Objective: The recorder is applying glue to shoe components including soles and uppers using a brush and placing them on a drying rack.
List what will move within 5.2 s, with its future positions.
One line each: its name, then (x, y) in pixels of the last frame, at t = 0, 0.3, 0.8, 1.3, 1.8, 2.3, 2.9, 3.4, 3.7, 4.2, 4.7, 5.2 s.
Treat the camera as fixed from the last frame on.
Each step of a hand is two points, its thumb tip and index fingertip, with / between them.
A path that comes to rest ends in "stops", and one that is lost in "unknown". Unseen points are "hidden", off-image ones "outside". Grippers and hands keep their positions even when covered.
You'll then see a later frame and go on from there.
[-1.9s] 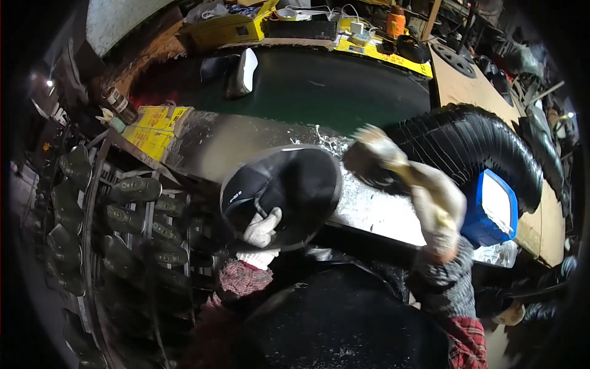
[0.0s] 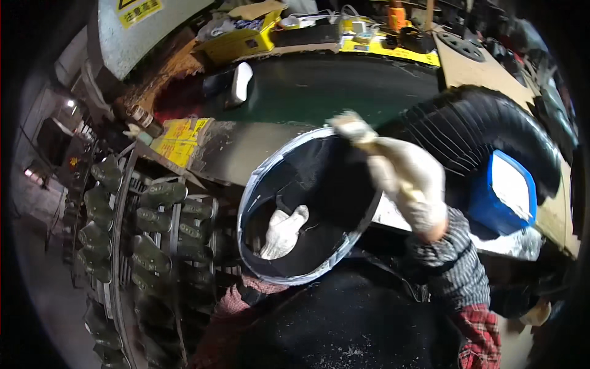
wooden glue brush: (373, 148) (406, 189) (388, 201) (332, 236) (528, 155) (527, 210) (331, 206) (322, 257) (313, 269) (362, 159) (398, 187) (528, 187)
black shoe upper: (309, 205) (277, 123) (240, 84) stops
green shoe last with white insole: hidden hidden (78, 296) (96, 337) (142, 215) (292, 212) (295, 217) (298, 214) (297, 218) (289, 218) (270, 112) (246, 79)
black shoe upper: hidden hidden hidden hidden hidden hidden hidden hidden hidden hidden (392, 145) (396, 156)
left hand: (310, 208)/(320, 192) (286, 141)/(283, 138) (190, 196)/(190, 188) (90, 331)/(89, 336) (142, 286)/(154, 255) (257, 232)/(300, 239) (264, 235)/(297, 235) (266, 228)/(301, 226) (268, 224)/(298, 226) (266, 235)/(296, 233) (243, 142)/(267, 149) (367, 117)/(368, 126)
right hand: (382, 161)/(372, 145) (422, 201)/(420, 194) (405, 203)/(402, 193) (360, 235)/(355, 228) (530, 196)/(533, 178) (541, 207)/(537, 205) (345, 198)/(344, 199) (320, 245)/(319, 238) (336, 279)/(332, 264) (368, 163)/(365, 156) (414, 221)/(411, 200) (541, 211)/(541, 200)

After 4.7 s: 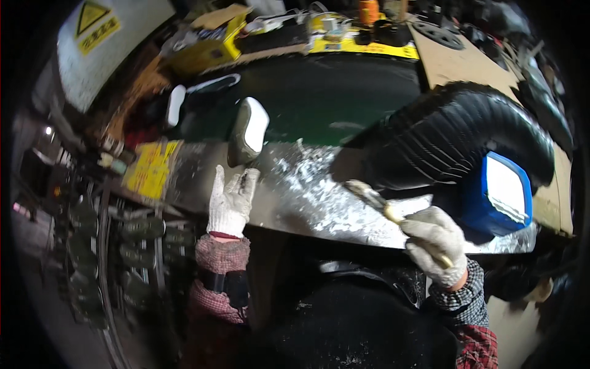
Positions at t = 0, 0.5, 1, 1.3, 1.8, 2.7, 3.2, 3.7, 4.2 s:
wooden glue brush: (391, 212) (526, 192) (525, 220) (378, 188) (365, 176) (409, 176) (388, 222) (327, 254) (379, 245)
green shoe last with white insole: (249, 131) (220, 98) stops
black shoe upper: (383, 166) (388, 180) (271, 260) (279, 234) (257, 221) (271, 232) (247, 102) stops
green shoe last with white insole: outside outside outside hidden hidden hidden hidden outside (100, 332)
left hand: (224, 165)/(250, 170) (354, 134)/(356, 142) (255, 265)/(264, 252) (283, 243)/(290, 230) (276, 225)/(282, 222) (274, 227)/(272, 203) (288, 136)/(279, 120) unknown
right hand: (408, 246)/(405, 228) (539, 217)/(540, 204) (525, 223)/(530, 206) (400, 216)/(401, 192) (374, 177)/(364, 176) (431, 187)/(418, 178) (405, 232)/(403, 221) (346, 249)/(339, 245) (396, 244)/(389, 233)

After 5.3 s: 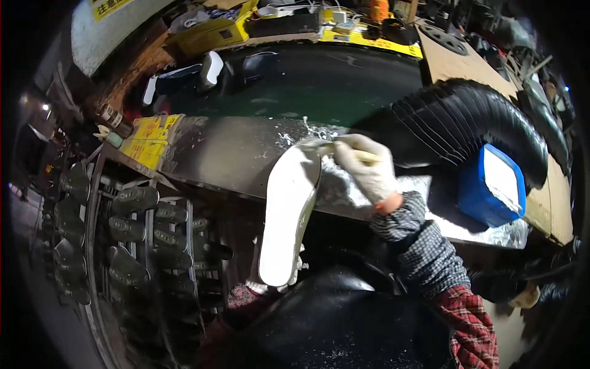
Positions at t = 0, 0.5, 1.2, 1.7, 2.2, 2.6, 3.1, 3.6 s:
wooden glue brush: (339, 150) (303, 199) (311, 256) (342, 195) (444, 235) (529, 202) (478, 186) (364, 173)
green shoe last with white insole: (289, 214) (303, 222) (309, 206) (269, 179) (240, 61) stops
black shoe upper: hidden hidden hidden (374, 145) (374, 145) (315, 147) (265, 195) (268, 184)
left hand: (255, 233)/(295, 236) (260, 237)/(293, 236) (254, 231)/(286, 228) (221, 184)/(251, 187) (353, 115)/(362, 131) (224, 151)/(258, 150) (257, 221)/(269, 215) (279, 199)/(283, 190)
right hand: (338, 156)/(334, 154) (310, 192)/(312, 192) (340, 249)/(333, 240) (353, 215)/(348, 199) (446, 245)/(449, 229) (526, 194)/(526, 194) (493, 202)/(492, 190) (392, 159)/(382, 157)

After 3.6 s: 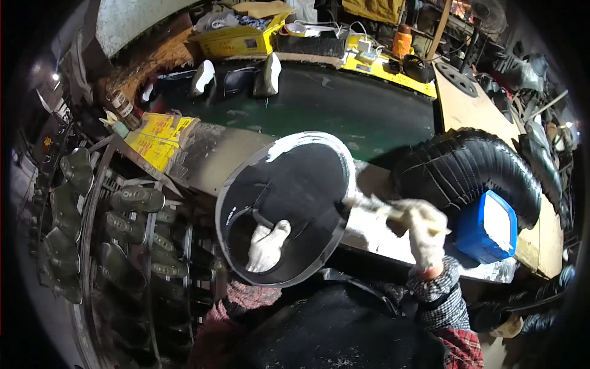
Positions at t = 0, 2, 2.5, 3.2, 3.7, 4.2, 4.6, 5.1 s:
wooden glue brush: (383, 208) (377, 236) (334, 274) (516, 226) (404, 249) (357, 184) (335, 267) (310, 303)
black shoe upper: (286, 208) (267, 88) stops
green shoe last with white insole: hidden hidden hidden (315, 207) (301, 240) (296, 240) (301, 236) (298, 244)
left hand: (297, 223)/(302, 216) (137, 241)/(126, 223) unknown
right hand: (410, 199)/(399, 195) (400, 236)/(392, 231) (353, 272)/(348, 262) (519, 222)/(517, 224) (409, 260)/(408, 247) (361, 174)/(356, 183) (335, 260)/(333, 263) (350, 303)/(326, 281)

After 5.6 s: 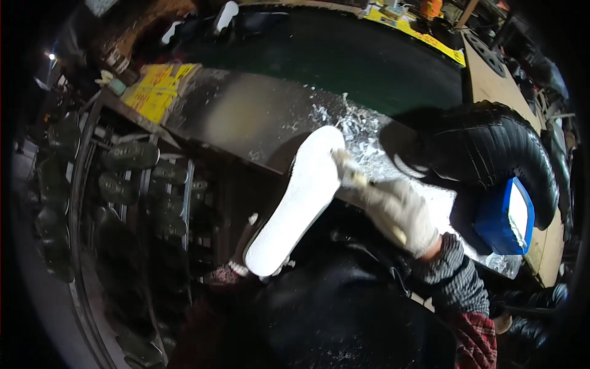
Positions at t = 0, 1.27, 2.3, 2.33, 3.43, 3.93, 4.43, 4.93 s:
wooden glue brush: (367, 192) (529, 252) (290, 204) (286, 238) (430, 213) (393, 230) (386, 276) (553, 231)
green shoe last with white insole: (295, 201) (249, 21) stops
black shoe upper: (419, 155) (283, 188) (340, 139) (342, 136) (349, 65) (280, 41) stops
green shoe last with white insole: outside outside outside outside outside outside hidden (226, 177)
left hand: (248, 212)/(287, 222) (230, 190)/(247, 182) (330, 177)/(341, 155) (329, 174)/(339, 153) (343, 105)/(347, 91) unknown
right hand: (371, 199)/(368, 191) (533, 253)/(533, 250) (284, 244)/(282, 191) (299, 268)/(292, 216) (440, 222)/(437, 211) (415, 232)/(406, 219) (406, 280)/(398, 266) (554, 243)/(555, 234)

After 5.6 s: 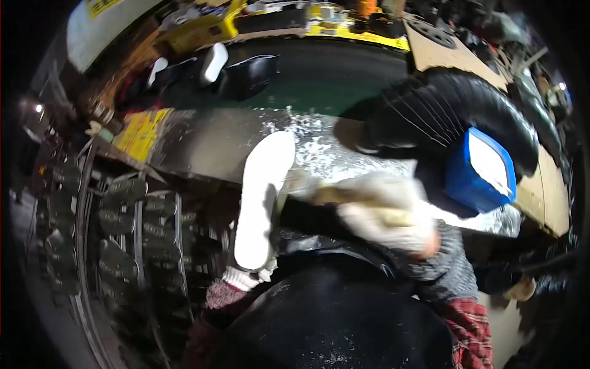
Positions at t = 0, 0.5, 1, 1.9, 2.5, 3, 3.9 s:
wooden glue brush: (332, 195) (311, 124) (268, 249) (316, 188) (287, 251) (377, 172) (520, 209)
green shoe last with white insole: (263, 198) (282, 206) (280, 193) (272, 211) (261, 188) (244, 94) (240, 61)
black shoe upper: hidden hidden hidden hidden hidden (386, 119) (258, 190)
left hand: (240, 228)/(270, 236) (246, 226)/(277, 227) (258, 238)/(272, 218) (234, 231)/(263, 225) (221, 203)/(252, 201) (236, 121)/(242, 123) (190, 207)/(212, 200)
right hand: (350, 211)/(342, 191) (321, 114)/(318, 121) (278, 248)/(273, 245) (334, 196)/(319, 176) (317, 253)/(297, 245) (392, 189)/(388, 173) (518, 204)/(519, 202)

